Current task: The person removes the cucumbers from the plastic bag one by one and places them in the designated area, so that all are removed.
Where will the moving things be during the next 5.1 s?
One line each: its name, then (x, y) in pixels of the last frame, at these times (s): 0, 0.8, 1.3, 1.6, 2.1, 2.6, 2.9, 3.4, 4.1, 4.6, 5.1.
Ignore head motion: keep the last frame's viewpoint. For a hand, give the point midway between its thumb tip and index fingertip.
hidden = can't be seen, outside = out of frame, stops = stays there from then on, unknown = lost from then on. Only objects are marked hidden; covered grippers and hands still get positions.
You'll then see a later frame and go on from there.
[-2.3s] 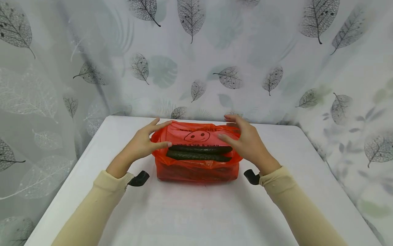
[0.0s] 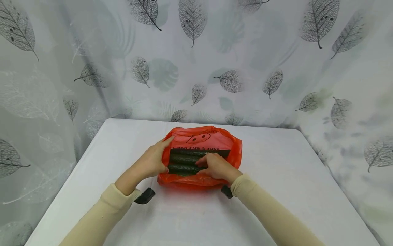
dark green cucumber: (194, 170) (195, 171) (195, 172) (196, 173) (198, 173) (199, 172) (202, 167) (207, 152) (265, 98) (291, 105) (289, 141)
right hand: (198, 169) (200, 170) (203, 171) (203, 174) (203, 173) (203, 171) (206, 167) (212, 156) (256, 113) (291, 117) (293, 145)

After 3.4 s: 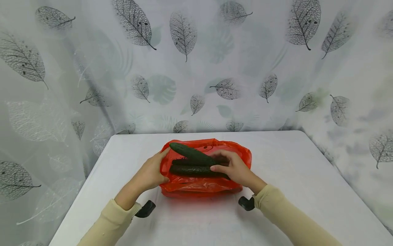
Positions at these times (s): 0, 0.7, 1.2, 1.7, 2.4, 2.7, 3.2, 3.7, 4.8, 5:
dark green cucumber: (203, 159) (247, 102) (275, 107) (283, 142) (287, 161) stops
right hand: (210, 163) (247, 117) (282, 118) (292, 146) (291, 163) (291, 164) (290, 162) (282, 158) (210, 146) (207, 150)

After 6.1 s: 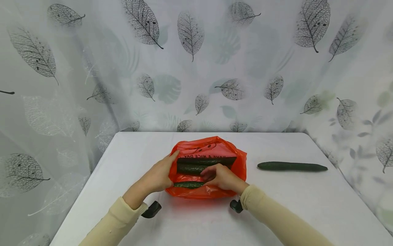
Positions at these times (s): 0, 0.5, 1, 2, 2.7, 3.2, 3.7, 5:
dark green cucumber: (196, 184) (199, 185) (199, 186) (202, 178) (204, 167) (211, 147) (245, 117) (280, 162)
right hand: (204, 181) (205, 185) (205, 187) (207, 177) (209, 168) (216, 151) (240, 126) (277, 162)

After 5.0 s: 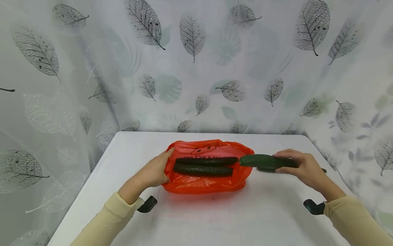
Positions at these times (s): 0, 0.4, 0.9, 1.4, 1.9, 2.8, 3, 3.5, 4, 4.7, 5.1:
dark green cucumber: (279, 163) (290, 174) (297, 179) (297, 177) stops
right hand: (277, 163) (287, 174) (294, 180) (295, 178) (294, 177) (276, 165) (261, 162) (220, 163) (202, 150) (200, 162) (201, 167)

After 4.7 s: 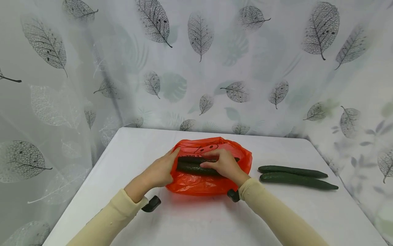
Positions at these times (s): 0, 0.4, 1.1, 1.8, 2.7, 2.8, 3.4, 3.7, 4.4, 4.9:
dark green cucumber: (203, 169) (203, 169) (203, 173) (203, 176) (205, 173) (206, 173) (212, 169) (216, 166) (246, 177) (287, 181)
right hand: (203, 161) (204, 167) (204, 172) (205, 176) (207, 174) (207, 173) (209, 170) (214, 168) (246, 177) (282, 183)

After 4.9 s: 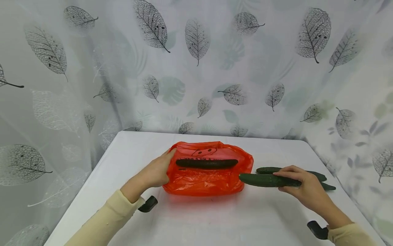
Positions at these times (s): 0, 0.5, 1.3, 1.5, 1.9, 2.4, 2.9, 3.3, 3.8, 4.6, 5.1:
dark green cucumber: (282, 181) (301, 188) (297, 192) stops
right hand: (278, 184) (297, 191) (296, 194) (297, 194) (296, 194) (284, 181) (244, 165) (213, 160) (202, 144) (197, 155) (202, 159)

